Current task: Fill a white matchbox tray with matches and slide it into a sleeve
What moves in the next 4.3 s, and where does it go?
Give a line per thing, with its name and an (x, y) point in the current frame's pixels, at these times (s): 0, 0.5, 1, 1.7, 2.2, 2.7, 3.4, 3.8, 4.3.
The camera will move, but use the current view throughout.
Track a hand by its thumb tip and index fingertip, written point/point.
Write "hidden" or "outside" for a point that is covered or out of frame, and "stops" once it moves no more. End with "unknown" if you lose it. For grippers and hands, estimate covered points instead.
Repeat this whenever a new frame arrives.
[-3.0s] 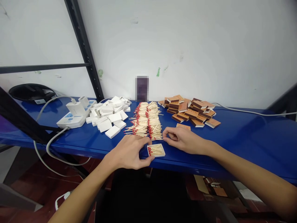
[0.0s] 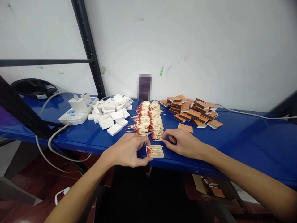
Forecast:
right hand: (165, 141)/(164, 142) (165, 137)/(165, 139) (161, 147)/(163, 150) (159, 146)/(156, 148) (163, 138)/(163, 140) (168, 141)/(170, 144) (165, 143)/(169, 146) (169, 140)/(174, 144) (160, 139)/(164, 142)

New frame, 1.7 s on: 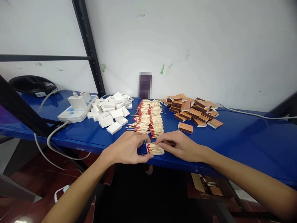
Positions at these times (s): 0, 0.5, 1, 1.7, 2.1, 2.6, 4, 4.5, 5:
right hand: (159, 144)/(156, 147) (163, 137)/(162, 139) (167, 140)/(170, 143) (165, 142)/(169, 144) (169, 139)/(173, 143) (160, 137)/(164, 141) (161, 140)/(162, 143) (160, 138)/(158, 139) (161, 137)/(163, 139)

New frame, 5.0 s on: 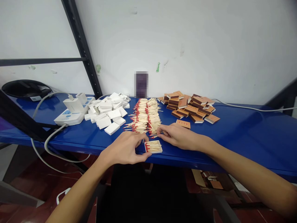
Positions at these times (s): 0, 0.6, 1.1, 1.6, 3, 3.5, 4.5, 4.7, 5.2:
left hand: (149, 154)/(146, 146) (150, 154)/(147, 146) (150, 154)/(147, 145) (150, 156)/(147, 147) (150, 153)/(147, 144) (150, 156)/(147, 147) (151, 152)/(153, 142) (151, 153)/(151, 146) (151, 152)/(152, 142)
right hand: (159, 135)/(161, 137) (159, 137)/(160, 139) (156, 137)/(159, 140) (158, 136)/(156, 138) (156, 142)/(159, 145) (160, 134)/(158, 135) (156, 146)/(156, 147) stops

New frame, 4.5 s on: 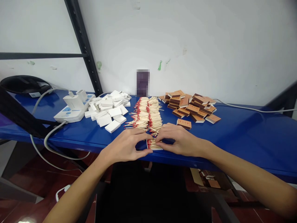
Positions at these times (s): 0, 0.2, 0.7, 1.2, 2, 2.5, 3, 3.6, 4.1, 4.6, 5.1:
white matchbox tray: (155, 144) (155, 145) (155, 144) (156, 145) (154, 145) (154, 145) (154, 144) (154, 145) (155, 144) (155, 144) (152, 150)
red-tipped match: hidden hidden hidden hidden hidden (157, 139) (164, 143) (153, 139) hidden hidden hidden
left hand: (152, 150)/(154, 141) (152, 151)/(152, 144) (152, 151)/(153, 141) (152, 152)/(154, 137) (150, 152)/(153, 142) (150, 151)/(153, 137) (151, 151)/(152, 143) (150, 151)/(146, 143) (151, 152)/(155, 147) (150, 152)/(148, 140) (146, 157)/(142, 149)
right hand: (157, 144)/(157, 145) (157, 147)/(158, 147) (158, 146)/(156, 146) (160, 149)/(157, 142) (163, 136)/(161, 136) (163, 138)/(166, 141) (164, 139)/(166, 140) (158, 141)/(161, 144) (157, 134)/(160, 133) (162, 146)/(163, 146) (150, 137)/(154, 139)

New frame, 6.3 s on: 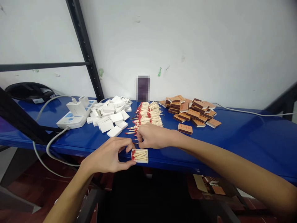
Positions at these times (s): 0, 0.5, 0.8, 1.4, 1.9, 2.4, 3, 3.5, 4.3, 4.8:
white matchbox tray: (140, 156) (141, 152) (143, 155) (152, 149) (157, 148) stops
orange matchbox sleeve: (185, 129) (185, 129) (185, 129) (185, 129) (185, 129) (185, 129) (186, 129) (175, 148) (173, 149) (172, 150)
left hand: (133, 162)/(126, 155) (136, 157)/(131, 149) (137, 161)/(133, 152) (148, 156)/(143, 148) (154, 155)/(154, 145) (153, 154)/(152, 146) (153, 154)/(157, 144) (153, 154)/(159, 147) (153, 154)/(161, 149) (152, 155)/(159, 144)
right hand: (143, 146)/(145, 147) (147, 144)/(149, 147) (145, 140)/(147, 144) (164, 149)/(165, 152) (163, 147)/(161, 146) (157, 149)/(156, 151) (185, 133)/(182, 130) (173, 156)/(167, 144) (172, 157)/(165, 147) (171, 157)/(165, 145)

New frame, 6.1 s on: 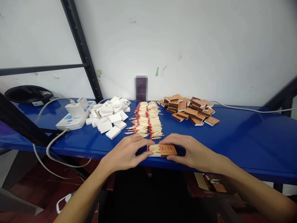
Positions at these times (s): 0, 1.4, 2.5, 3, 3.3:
left hand: (151, 153)/(155, 145) (151, 156)/(154, 153) (149, 149)/(154, 149) (149, 148)/(149, 150) (151, 148)/(150, 151)
right hand: (167, 158)/(159, 146) (164, 156)/(154, 151) (166, 155)/(154, 149) (164, 156)/(153, 150) (162, 157)/(152, 150)

